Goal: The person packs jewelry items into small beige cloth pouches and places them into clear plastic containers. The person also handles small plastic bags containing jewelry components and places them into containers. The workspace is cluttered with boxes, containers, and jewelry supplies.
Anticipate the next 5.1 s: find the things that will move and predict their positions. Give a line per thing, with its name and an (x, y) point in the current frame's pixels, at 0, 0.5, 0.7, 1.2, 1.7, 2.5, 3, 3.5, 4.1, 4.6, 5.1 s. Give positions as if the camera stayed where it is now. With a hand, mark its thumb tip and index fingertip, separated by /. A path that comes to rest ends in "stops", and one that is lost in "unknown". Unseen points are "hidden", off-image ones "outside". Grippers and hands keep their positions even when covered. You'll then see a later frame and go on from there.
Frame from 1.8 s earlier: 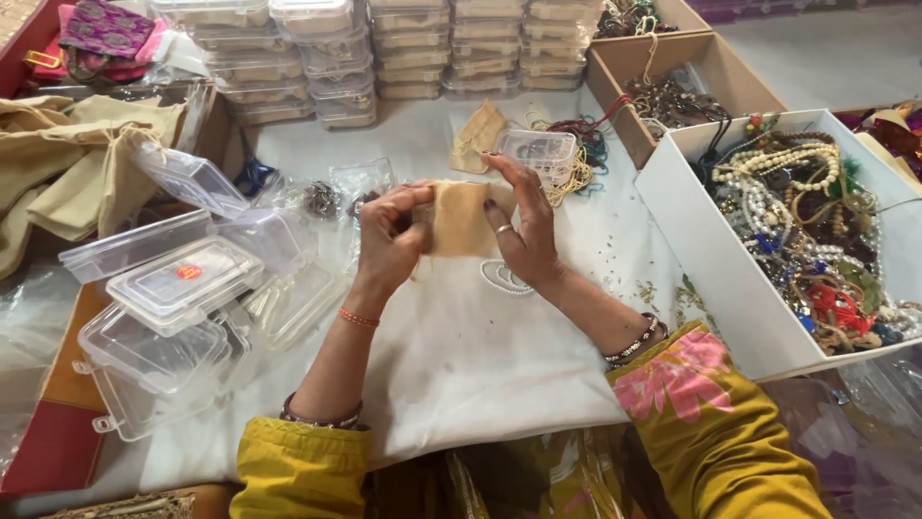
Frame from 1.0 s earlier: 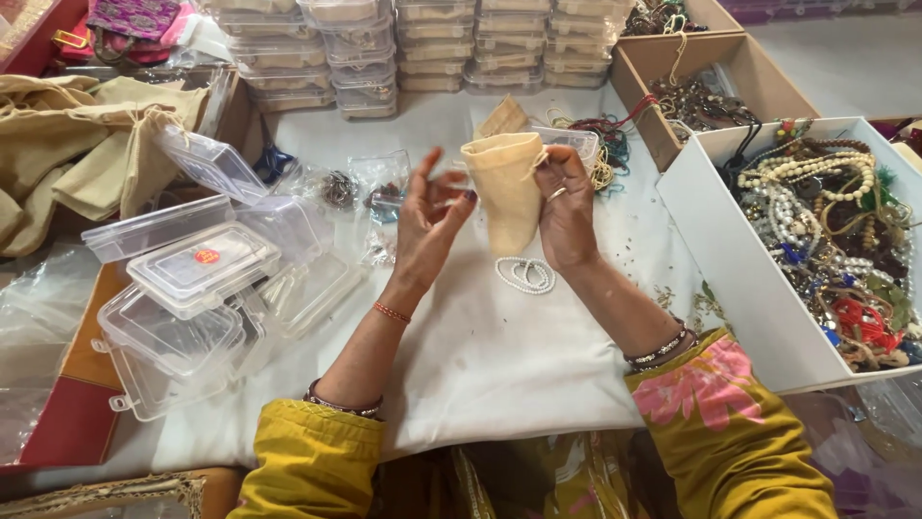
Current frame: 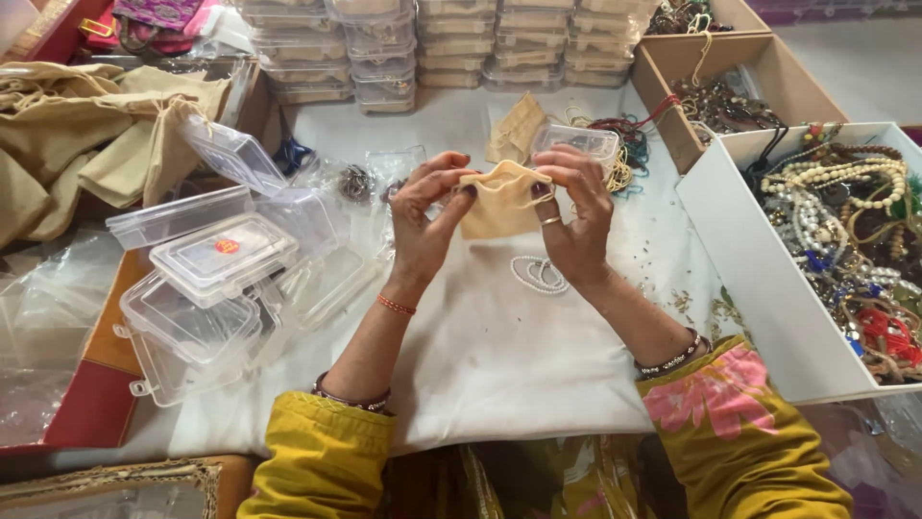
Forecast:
beige drawstring cloth pouch: (503, 200) (496, 242) (494, 239) (448, 149) (495, 220) (502, 205) (506, 224) (478, 221) (491, 217) (471, 212) (474, 212)
left hand: (466, 194)/(475, 173) (486, 214)/(489, 204) (480, 217)/(483, 214) (471, 195)/(476, 180) (490, 210)/(492, 179) (484, 198)/(487, 184) (476, 223)/(492, 214) (451, 208)/(463, 206) (479, 207)/(477, 195) (344, 184)/(356, 127) (352, 193)/(363, 133)
right hand: (533, 187)/(537, 176) (523, 200)/(525, 193) (519, 204)/(520, 189) (516, 209)/(515, 203) (520, 208)/(528, 202) (515, 203)/(510, 182) (526, 206)/(522, 200) (489, 237)/(484, 204) (487, 227)/(483, 200) (475, 220)/(480, 204) (478, 220)/(483, 201)

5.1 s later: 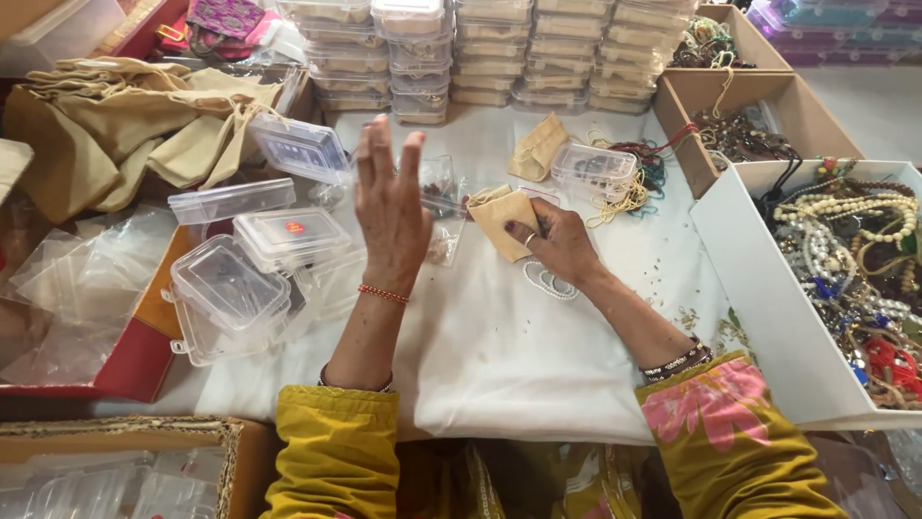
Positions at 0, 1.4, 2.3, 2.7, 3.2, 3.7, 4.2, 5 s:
beige drawstring cloth pouch: (504, 219) (524, 187) (490, 242) (505, 237) (509, 236) (509, 224) (504, 213) (502, 221)
clear hinged plastic container: (300, 147) (496, 234) (499, 239) (507, 233) (511, 231) (510, 223) (506, 212) (505, 220)
left hand: (392, 191)/(409, 135) (478, 201)/(472, 220) (486, 247)/(491, 206) (488, 254)/(490, 203) (499, 268)/(500, 208) (494, 250)/(496, 200) (485, 225)/(479, 193) (491, 240)/(488, 201)
right hand: (507, 227)/(513, 209) (543, 206)/(550, 193) (505, 255)/(504, 243) (506, 252)/(532, 228) (521, 244)/(547, 220) (542, 215)/(558, 175) (561, 200)/(556, 194) (536, 222)/(535, 227)

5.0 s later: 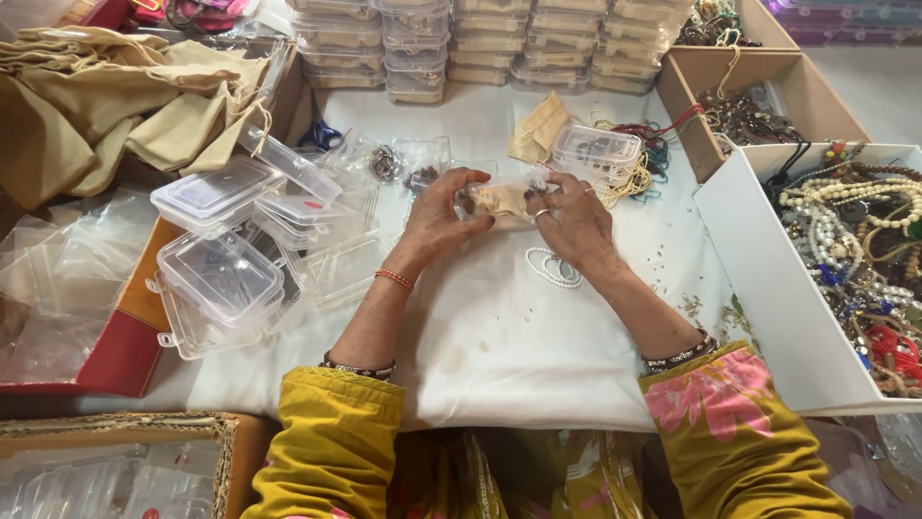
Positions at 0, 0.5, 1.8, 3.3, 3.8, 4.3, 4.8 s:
left hand: (489, 223)/(486, 183) (491, 229)/(491, 187) (509, 221)/(493, 165) (498, 192)/(500, 173) (502, 209)/(499, 175) (497, 197)/(490, 166) (493, 192)/(493, 176)
right hand: (534, 204)/(533, 209) (557, 193)/(560, 162) (534, 192)/(529, 162) (526, 203)/(530, 167) (526, 206)/(531, 164) (527, 199)/(533, 166) (527, 196)/(533, 168)

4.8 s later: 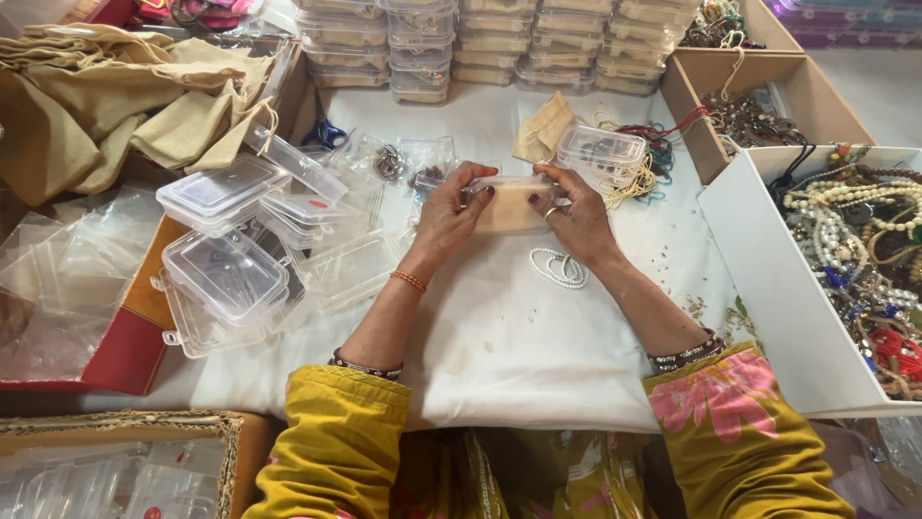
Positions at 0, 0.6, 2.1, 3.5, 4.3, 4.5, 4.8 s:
beige drawstring cloth pouch: (511, 208) (520, 187) (520, 102) stops
clear hinged plastic container: (511, 203) (520, 185) (520, 102) stops
beige drawstring cloth pouch: (543, 128) (543, 128) (543, 128) (544, 162) (501, 179) (496, 183) (505, 162)
left hand: (494, 192)/(495, 176) (479, 173)/(463, 145) (456, 86)/(422, 66) (560, 220)/(575, 164) (492, 168)/(485, 159) (495, 177)/(482, 150) (522, 182)/(505, 180)
right hand: (528, 196)/(534, 169) (531, 199)/(547, 169) (560, 171)/(559, 172) (545, 205)/(544, 179) (544, 196)/(545, 184) (532, 205)/(534, 198) (528, 213)/(533, 205)

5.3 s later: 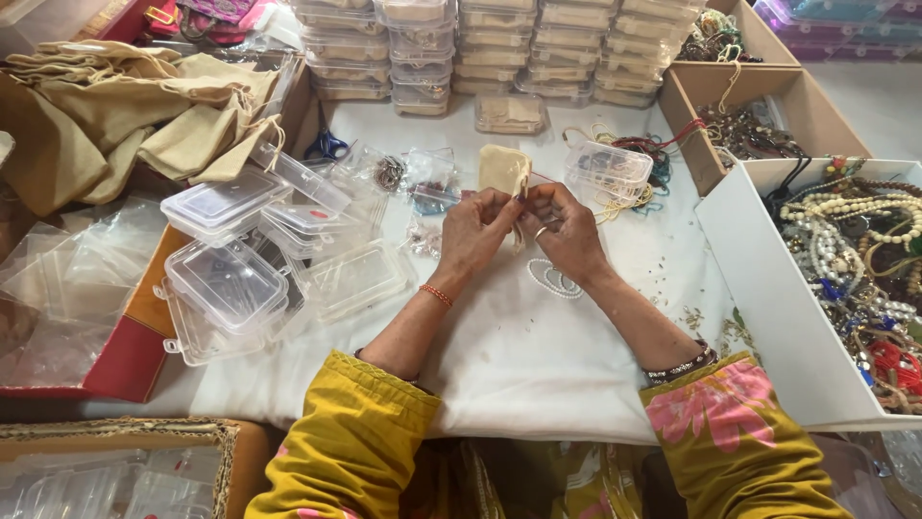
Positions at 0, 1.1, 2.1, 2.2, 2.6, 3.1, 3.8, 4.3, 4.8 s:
beige drawstring cloth pouch: (504, 176) (530, 175) (487, 175) (487, 175) (487, 175) (495, 190) (496, 189) (507, 188) (483, 188)
small clear plastic bag of jewelry: (422, 238) hidden (529, 205) (526, 216) (506, 209) (540, 187) (515, 207) hidden hidden
left hand: (517, 201)/(516, 206) (441, 208)/(442, 199) (520, 210)/(520, 186) (516, 211)/(518, 197) (494, 195)/(499, 191) (500, 222)/(496, 218) (496, 196)/(492, 192) (508, 209)/(507, 195) (518, 210)/(515, 201)
right hand: (522, 215)/(526, 198) (551, 192)/(554, 186) (546, 204)/(542, 189) (549, 217)/(537, 195) (520, 232)/(512, 202) (550, 193)/(548, 181) (545, 222)/(521, 211) (539, 223)/(525, 208) (528, 232)/(521, 217)

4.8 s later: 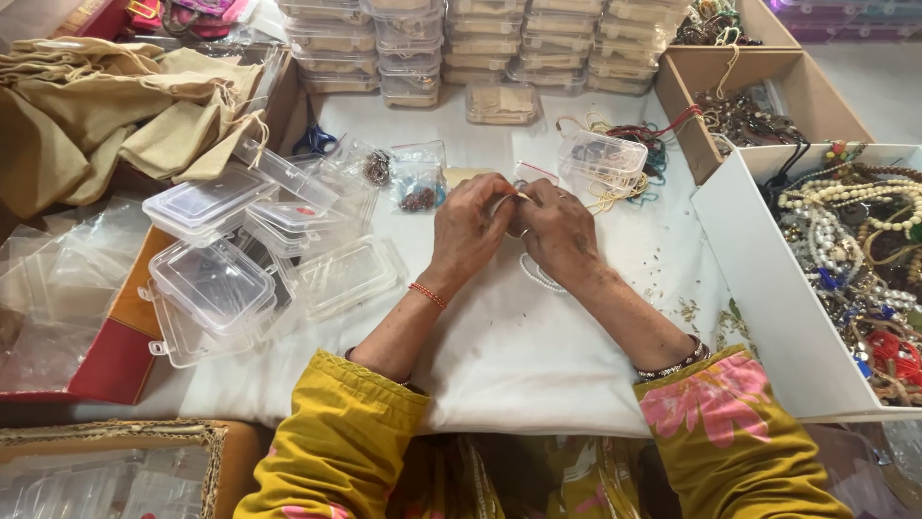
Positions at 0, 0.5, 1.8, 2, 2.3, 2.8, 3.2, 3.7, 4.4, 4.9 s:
beige drawstring cloth pouch: (475, 180) (513, 193) (525, 187) (534, 193) (530, 208) (505, 209) (529, 213) (509, 217) (490, 197) (461, 173)
clear hinged plastic container: (602, 160) (602, 160) (602, 160) (602, 160) (602, 160) (602, 160) (602, 160) (602, 160) (594, 163) (517, 213)
left hand: (511, 202)/(508, 193) (496, 205)/(504, 165) (501, 178)/(502, 175) (521, 202)/(528, 190) (517, 200)/(526, 180) (478, 198)/(493, 189) (520, 213)/(518, 183) (484, 209)/(497, 205) (459, 190)/(469, 185) (424, 167)/(430, 169)
right hand: (522, 224)/(516, 209) (527, 209)/(525, 192) (544, 188)/(538, 179) (550, 182)/(542, 174) (543, 196)/(541, 183) (533, 212)/(520, 191) (543, 188)/(545, 175) (568, 197)/(549, 183) (618, 165)/(625, 149) (546, 194)/(545, 171)

